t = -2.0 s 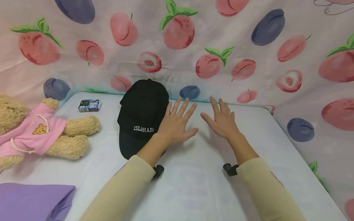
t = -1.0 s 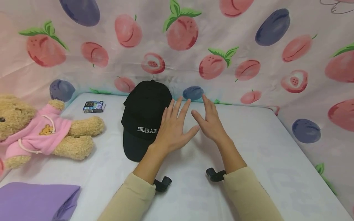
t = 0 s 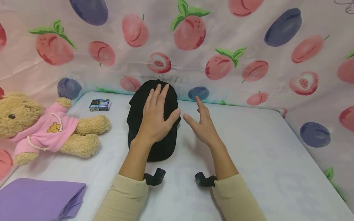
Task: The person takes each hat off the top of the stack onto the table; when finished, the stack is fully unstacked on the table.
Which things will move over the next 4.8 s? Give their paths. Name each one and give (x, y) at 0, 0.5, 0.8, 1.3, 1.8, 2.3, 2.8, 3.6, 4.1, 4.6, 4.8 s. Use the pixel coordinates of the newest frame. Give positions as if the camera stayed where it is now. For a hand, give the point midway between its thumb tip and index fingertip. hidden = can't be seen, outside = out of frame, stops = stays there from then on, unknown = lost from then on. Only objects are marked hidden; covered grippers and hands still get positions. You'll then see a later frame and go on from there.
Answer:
black cap with white COLORADO lettering: (152, 125) (152, 125) (152, 125) (155, 124) (155, 125) (155, 125) (156, 124) (159, 123) (165, 122) (170, 121) (171, 121)
left hand: (174, 97) (146, 91) (137, 94) (139, 108) (138, 114) (138, 113) (139, 111) (142, 109) (147, 107) (151, 107) (153, 107)
right hand: (191, 105) (184, 109) (180, 112) (177, 119) (175, 120) (175, 120) (176, 120) (180, 116) (184, 113) (189, 111) (190, 110)

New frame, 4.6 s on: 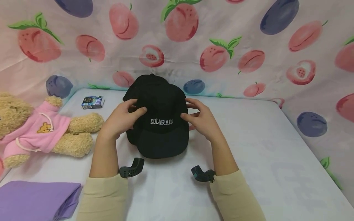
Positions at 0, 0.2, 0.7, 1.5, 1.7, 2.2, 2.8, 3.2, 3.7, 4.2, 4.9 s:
black cap with white COLORADO lettering: (161, 118) (163, 118) (169, 117) (179, 118) (182, 118) (187, 121) (193, 121) (197, 122) (203, 124) (207, 126) (217, 127)
left hand: (144, 104) (146, 103) (151, 103) (161, 104) (165, 105) (169, 107) (177, 107) (183, 111) (192, 111) (195, 115) (202, 114)
right hand: (183, 107) (185, 105) (191, 104) (199, 105) (201, 105) (204, 107) (210, 109) (213, 110) (219, 112) (223, 114) (232, 114)

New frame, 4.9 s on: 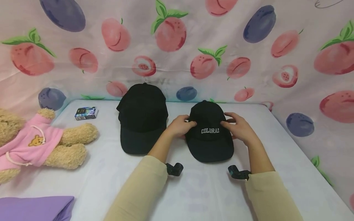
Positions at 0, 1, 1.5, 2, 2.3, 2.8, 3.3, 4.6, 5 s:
black cap with white COLORADO lettering: (209, 131) (220, 129) (222, 129) (225, 128) (226, 127) (228, 126) (232, 125) (240, 121) (242, 121)
left hand: (194, 119) (205, 119) (208, 119) (209, 121) (208, 121) (205, 124) (202, 131) (190, 139) (186, 136)
right hand: (223, 117) (231, 113) (228, 116) (231, 114) (233, 114) (237, 113) (241, 112) (250, 110) unknown

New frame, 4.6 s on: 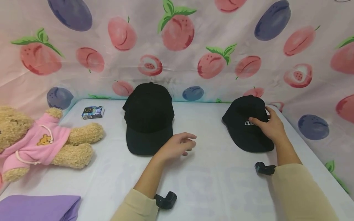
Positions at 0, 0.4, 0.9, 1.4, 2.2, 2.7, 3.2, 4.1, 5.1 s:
black cap with white COLORADO lettering: (248, 123) (250, 122) (253, 121) (254, 120) (257, 118) (259, 118) (262, 117) (264, 117) (265, 116)
left hand: (196, 141) (192, 138) (182, 130) (173, 125) (150, 116) (134, 114) (126, 116) (127, 119) (128, 120)

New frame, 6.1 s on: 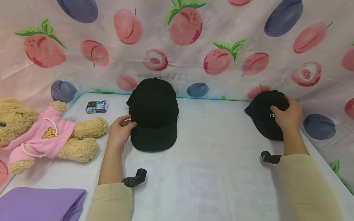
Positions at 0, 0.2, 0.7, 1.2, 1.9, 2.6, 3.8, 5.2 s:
right hand: (281, 100) (277, 98) (259, 97) (240, 96) (214, 98) (191, 104) (174, 114) (175, 113)

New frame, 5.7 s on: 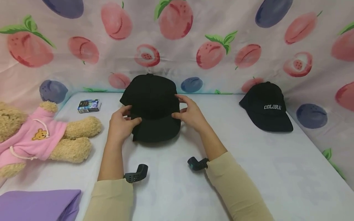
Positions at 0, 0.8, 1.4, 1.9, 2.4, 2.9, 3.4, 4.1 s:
plain black cap: (154, 107) (162, 100) (172, 95) (181, 92) (189, 93) (196, 95) (201, 99) (206, 103)
left hand: (137, 112) (144, 103) (154, 98) (163, 94) (171, 95) (180, 97) (185, 101) (192, 104)
right hand: (174, 105) (183, 97) (192, 94) (202, 91) (209, 93) (215, 94) (220, 96) (226, 100)

